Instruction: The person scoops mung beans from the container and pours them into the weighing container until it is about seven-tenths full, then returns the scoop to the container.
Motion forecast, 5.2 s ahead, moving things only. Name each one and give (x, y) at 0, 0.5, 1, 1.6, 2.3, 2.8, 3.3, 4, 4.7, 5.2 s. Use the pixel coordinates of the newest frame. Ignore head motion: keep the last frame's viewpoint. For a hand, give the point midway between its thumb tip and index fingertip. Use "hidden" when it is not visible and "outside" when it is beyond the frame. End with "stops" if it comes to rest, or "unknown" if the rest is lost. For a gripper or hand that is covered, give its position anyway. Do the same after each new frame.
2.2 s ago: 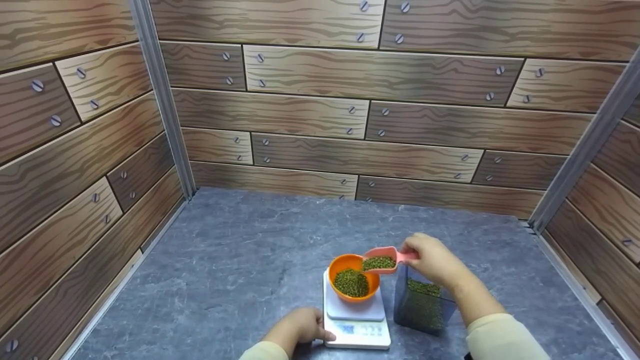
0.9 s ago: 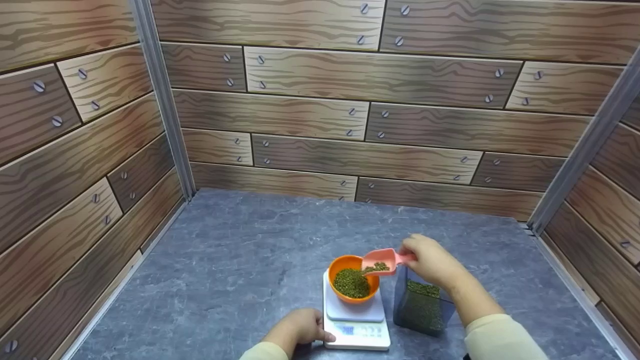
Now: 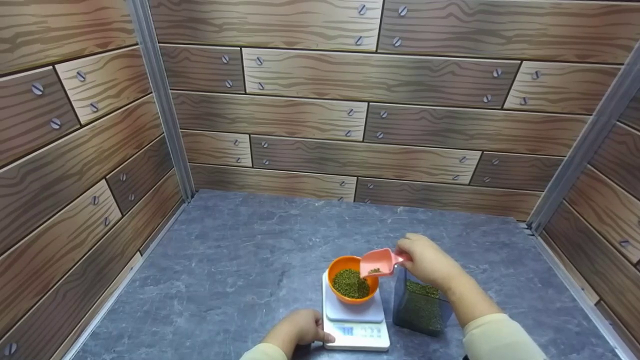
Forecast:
pink plastic scoop: (378, 263) (378, 265) (402, 251) (432, 283) (435, 305) (433, 302) (425, 304) (416, 301) (417, 295) (423, 289)
right hand: (403, 262) (401, 263) (427, 253) (449, 274) (434, 291) (439, 292) (438, 294) (437, 293) (438, 293) (444, 289)

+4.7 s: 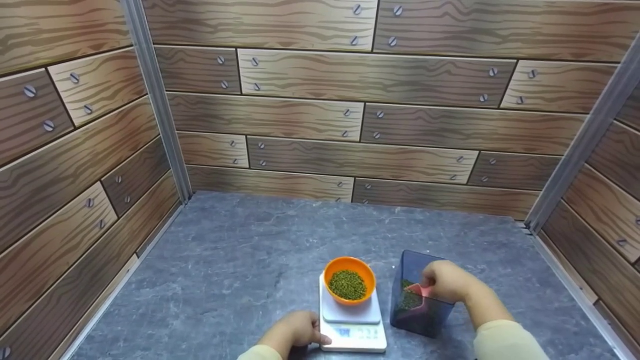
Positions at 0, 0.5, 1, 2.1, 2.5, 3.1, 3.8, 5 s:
pink plastic scoop: (414, 296) (419, 290) (424, 287) (428, 282) (428, 282) (424, 268) (395, 263) (387, 264)
right hand: (435, 294) (440, 290) (448, 290) (459, 291) (459, 291) (454, 278) (425, 268) (417, 267)

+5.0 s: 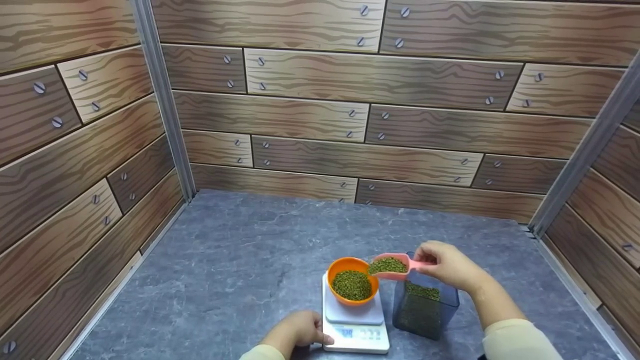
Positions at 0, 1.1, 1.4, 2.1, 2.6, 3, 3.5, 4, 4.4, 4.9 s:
pink plastic scoop: (391, 266) (375, 265) (374, 265) (373, 266) (376, 267) (381, 266) (384, 263) (414, 252) (432, 263) (430, 286)
right hand: (421, 269) (402, 268) (401, 267) (400, 268) (403, 268) (407, 268) (411, 265) (441, 256) (458, 265) (444, 277)

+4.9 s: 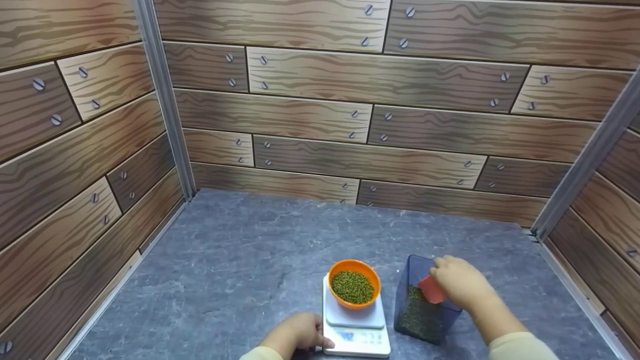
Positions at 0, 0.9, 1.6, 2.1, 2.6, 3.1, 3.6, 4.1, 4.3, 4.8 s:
pink plastic scoop: (432, 290) (433, 300) (435, 310) (425, 309) (418, 307) (419, 307) (421, 300) (423, 293) stops
right hand: (447, 281) (443, 287) (441, 300) (441, 300) (440, 299) (439, 301) (444, 299) (447, 296) (450, 295) (453, 296)

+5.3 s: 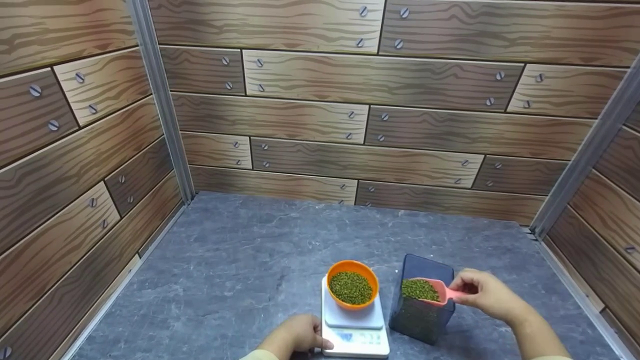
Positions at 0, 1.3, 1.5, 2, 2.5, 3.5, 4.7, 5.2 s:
pink plastic scoop: (426, 292) (431, 286) (430, 282) (417, 268) (395, 269) (393, 270) (392, 270) (386, 273)
right hand: (455, 298) (462, 297) (461, 292) (446, 278) (423, 275) (422, 273) (420, 272) (415, 274)

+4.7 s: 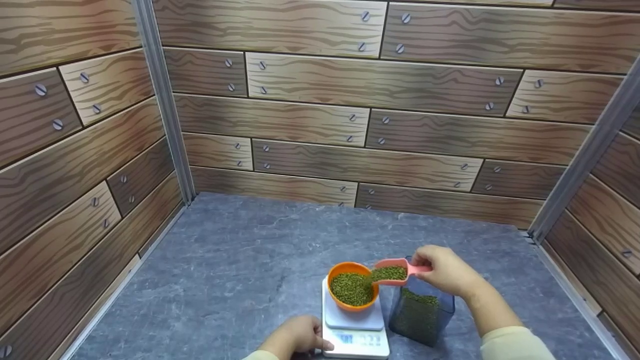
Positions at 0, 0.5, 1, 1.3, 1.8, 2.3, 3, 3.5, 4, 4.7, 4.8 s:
pink plastic scoop: (392, 272) (386, 274) (382, 274) (378, 277) (374, 274) (372, 266) (431, 262) (422, 285) (422, 292) (425, 310) (425, 310)
right hand: (420, 274) (415, 276) (411, 275) (406, 277) (400, 274) (400, 268) (459, 264) (438, 278) (434, 289) (440, 301) (441, 301)

